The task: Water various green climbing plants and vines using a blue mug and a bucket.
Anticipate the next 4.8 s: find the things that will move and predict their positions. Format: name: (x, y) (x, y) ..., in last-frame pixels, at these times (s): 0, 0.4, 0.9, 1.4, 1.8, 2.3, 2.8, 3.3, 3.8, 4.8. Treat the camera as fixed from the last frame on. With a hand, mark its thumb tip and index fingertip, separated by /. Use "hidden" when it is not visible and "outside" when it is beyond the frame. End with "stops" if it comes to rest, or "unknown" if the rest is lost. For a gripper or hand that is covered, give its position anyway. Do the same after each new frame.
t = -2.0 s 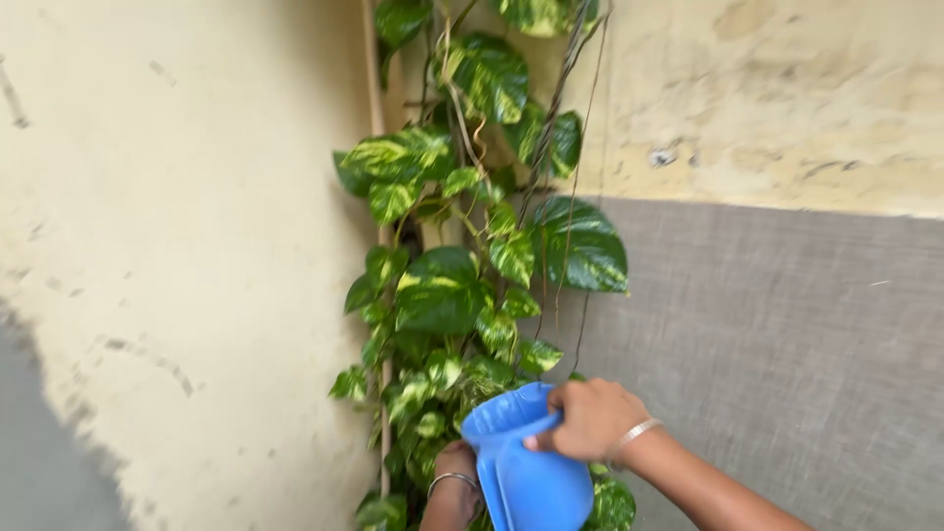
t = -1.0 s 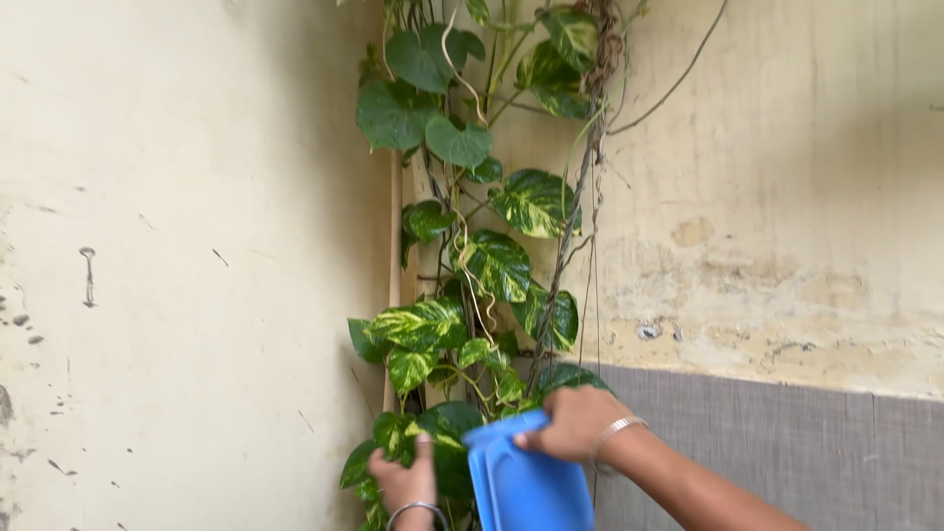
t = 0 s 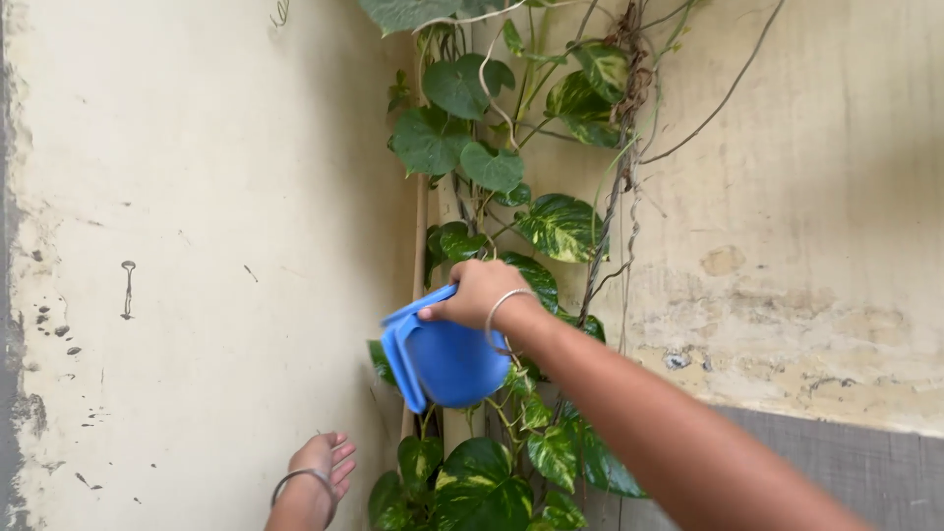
blue plastic mug: (447, 354) (479, 346) (519, 251) (445, 287) (429, 397) (399, 441) outside (386, 447) outside outside
left hand: (328, 439)/(345, 437) (379, 401)/(383, 410) (442, 349)/(441, 348) (446, 344)/(455, 350) (423, 410)/(431, 423) (370, 444)/(388, 452) outside (351, 429)/(365, 447) outside outside
right hand: (420, 318)/(458, 294) (420, 327)/(461, 289) (459, 270)/(465, 253) (410, 258)/(437, 236) (401, 342)/(463, 338) (394, 393)/(425, 410) outside (408, 395)/(424, 423) outside outside

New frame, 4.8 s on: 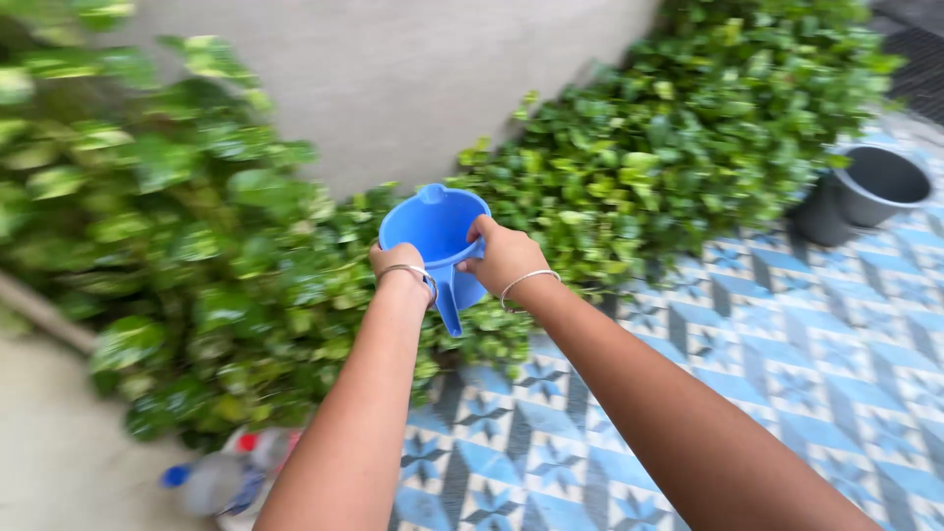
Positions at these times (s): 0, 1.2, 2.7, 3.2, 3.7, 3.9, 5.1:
blue plastic mug: (435, 248) (669, 169) (908, 97) (927, 99) (875, 161) (858, 175) (811, 231)
grey plastic bucket: (863, 195) (863, 195) (863, 195) (863, 195) (863, 195) (863, 195) (885, 215)
left hand: (403, 251)/(401, 234) (628, 185)/(605, 176) (850, 130)/(834, 124) (839, 159)/(838, 166) (836, 289)/(819, 304) (835, 255)/(831, 278) (866, 265)/(859, 276)
right hand: (460, 271)/(476, 240) (704, 189)/(696, 170) (943, 114)/(939, 106) (939, 120)/(928, 114) (893, 175)/(886, 170) (876, 186)/(864, 180) (826, 249)/(821, 243)

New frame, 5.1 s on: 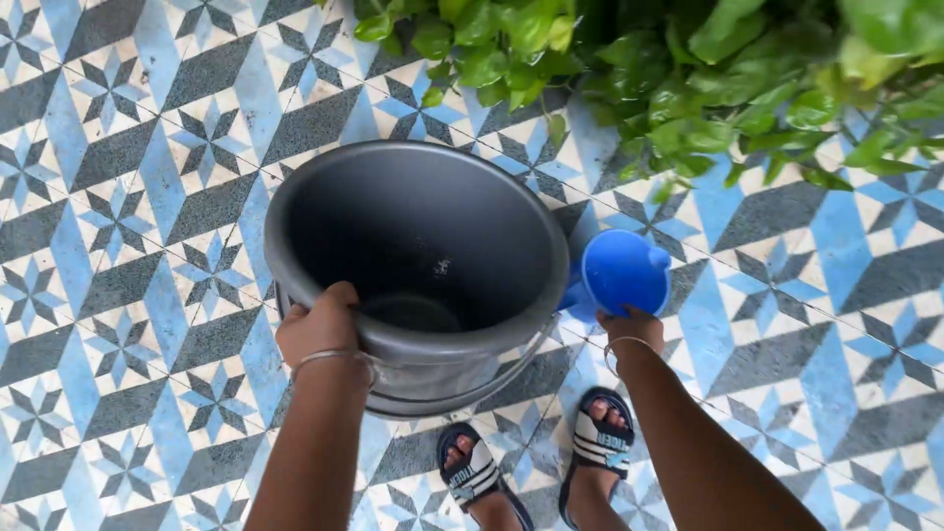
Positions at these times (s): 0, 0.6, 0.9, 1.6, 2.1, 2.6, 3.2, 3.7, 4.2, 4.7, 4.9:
blue plastic mug: (619, 276) (574, 302) outside stops
grey plastic bucket: (417, 273) (393, 280) (363, 289) hidden hidden hidden hidden hidden hidden hidden hidden
left hand: (347, 290)/(340, 291) (352, 272)/(348, 280) (304, 262)/(311, 301) outside/(115, 76) unknown
right hand: (597, 312)/(620, 307) (609, 267)/(606, 263) (423, 341)/(430, 313) (369, 250)/(452, 228) unknown

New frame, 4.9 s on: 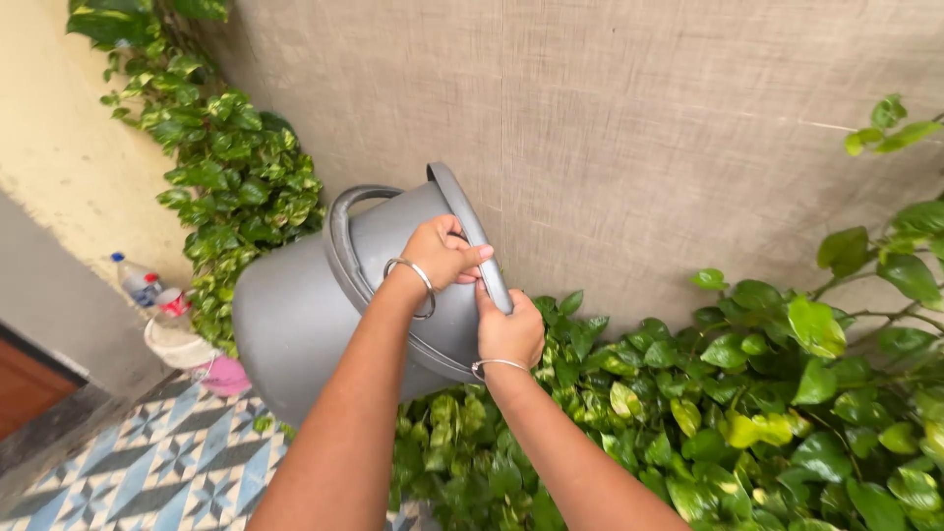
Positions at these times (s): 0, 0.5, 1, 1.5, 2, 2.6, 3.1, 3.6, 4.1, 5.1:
grey plastic bucket: (361, 295) (353, 237) (259, 152) (212, 84) (237, 118) (275, 219) (310, 388) outside outside outside
left hand: (487, 250)/(467, 241) (478, 209)/(458, 204) (381, 138)/(366, 130) (352, 139)/(338, 121) (334, 147)/(316, 136) (319, 187)/(310, 196) (367, 324)/(369, 322) outside/(478, 526) outside outside
right hand: (479, 284)/(489, 307) (463, 239)/(469, 255) (369, 163)/(377, 187) (330, 154)/(328, 155) (310, 183)/(312, 183) (304, 218)/(328, 219) (324, 363)/(345, 355) outside outside outside

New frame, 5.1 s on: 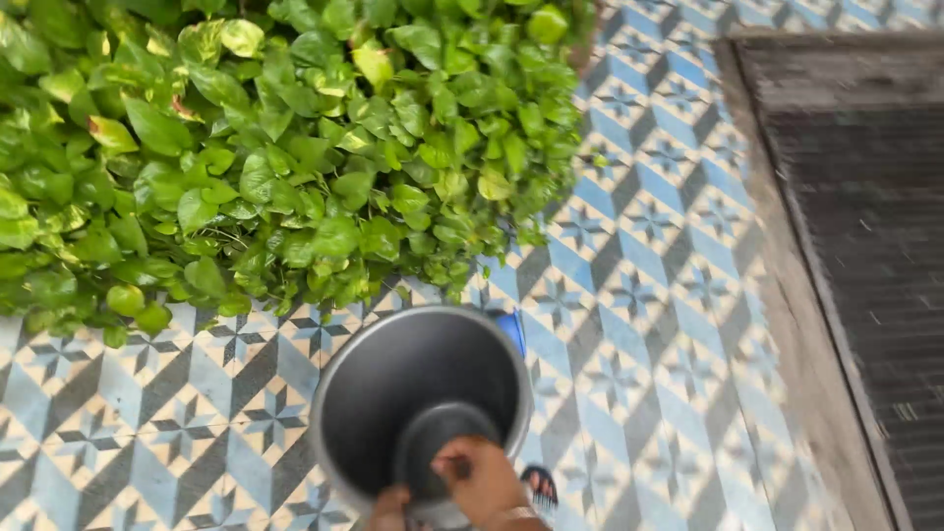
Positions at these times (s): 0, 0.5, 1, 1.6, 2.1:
blue plastic mug: (509, 330) (509, 330) (554, 317) (449, 390) (416, 447)
grey plastic bucket: (422, 413) (416, 383) (422, 375) (436, 392) (436, 392)
left hand: (419, 464)/(419, 481) (421, 468)/(417, 479) (428, 449)/(412, 469) (420, 432)/(391, 406) (275, 202)/(215, 114)
right hand: (440, 466)/(444, 463) (531, 353)/(563, 329) (549, 342)/(554, 344) (466, 381)/(457, 377) (298, 162)/(276, 57)

